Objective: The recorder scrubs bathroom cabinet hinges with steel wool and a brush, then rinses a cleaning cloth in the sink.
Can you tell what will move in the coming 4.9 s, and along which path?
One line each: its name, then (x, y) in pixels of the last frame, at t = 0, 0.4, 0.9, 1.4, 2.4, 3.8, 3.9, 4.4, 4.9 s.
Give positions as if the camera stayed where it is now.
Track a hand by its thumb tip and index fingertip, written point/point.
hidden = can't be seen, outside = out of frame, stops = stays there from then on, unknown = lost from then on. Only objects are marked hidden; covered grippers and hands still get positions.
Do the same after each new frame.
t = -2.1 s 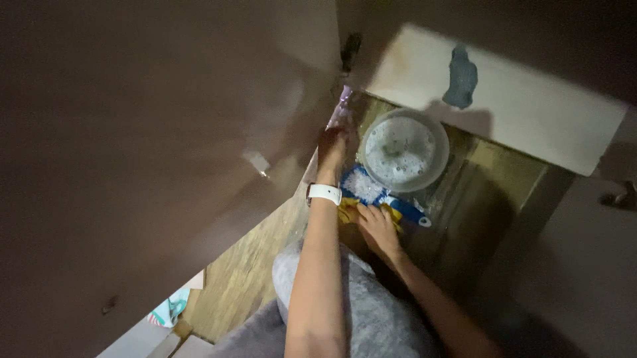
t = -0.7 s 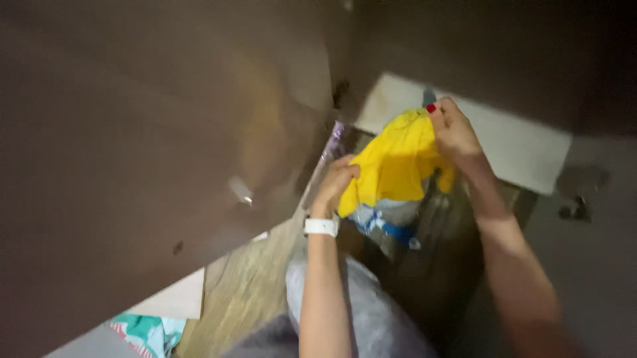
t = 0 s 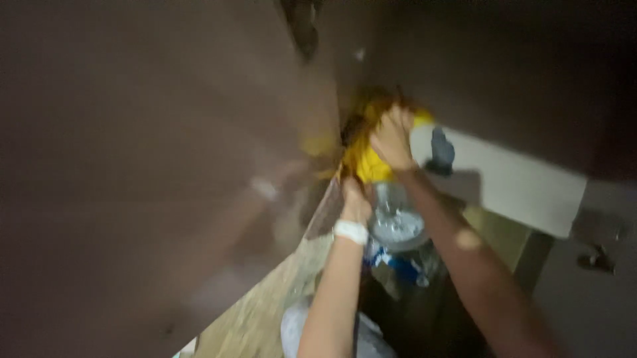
yellow cleaning cloth: (376, 144) (375, 148) (365, 168) (362, 198) (388, 216) hidden hidden hidden hidden
left hand: (347, 160)/(358, 155) (348, 160)/(364, 145) (346, 174)/(355, 160) (340, 175)/(353, 176) (377, 206)/(381, 201) unknown
right hand: (373, 130)/(383, 117) (374, 161)/(383, 138) (355, 181)/(360, 173) (377, 191)/(358, 185) (383, 253)/(424, 188) unknown

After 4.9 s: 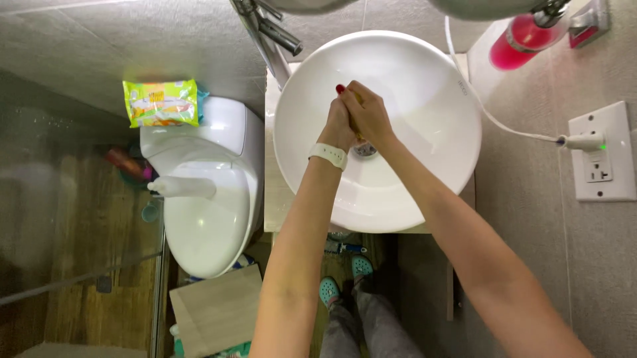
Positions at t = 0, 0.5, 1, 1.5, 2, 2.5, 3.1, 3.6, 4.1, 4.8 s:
yellow cleaning cloth: (355, 103) (353, 93) (357, 97) (367, 108) (361, 101) (336, 149) (296, 170) (319, 162) (299, 152) (302, 133)
left hand: (345, 93)/(363, 96) (342, 91)/(354, 92) (347, 92)/(359, 99) (345, 87)/(362, 100) (356, 106)/(327, 79) (338, 157)/(310, 142) (299, 178)/(276, 170) (322, 170)/(301, 159) (301, 163)/(278, 149) (306, 145)/(285, 127)
right hand: (341, 89)/(344, 100) (338, 83)/(342, 100) (354, 87)/(363, 101) (358, 82)/(367, 92) (377, 99)/(374, 86) (328, 76)/(324, 72) (281, 2)/(281, 32) (312, 66)/(306, 67) (319, 111)/(326, 117) (311, 66)/(307, 77)

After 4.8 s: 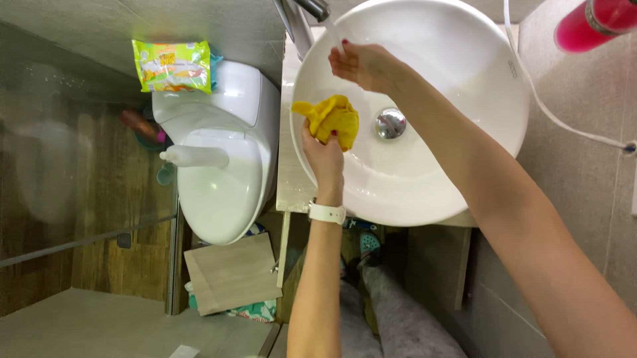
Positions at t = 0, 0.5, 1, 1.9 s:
yellow cleaning cloth: (331, 120) (335, 130) (328, 134) (349, 137)
left hand: (335, 134)/(313, 113) (335, 141)/(314, 121) (328, 147)/(307, 126) (346, 148)/(329, 129)
right hand: (346, 42)/(340, 55) (347, 66)/(341, 76) (359, 111)/(375, 113) (322, 48)/(325, 41)

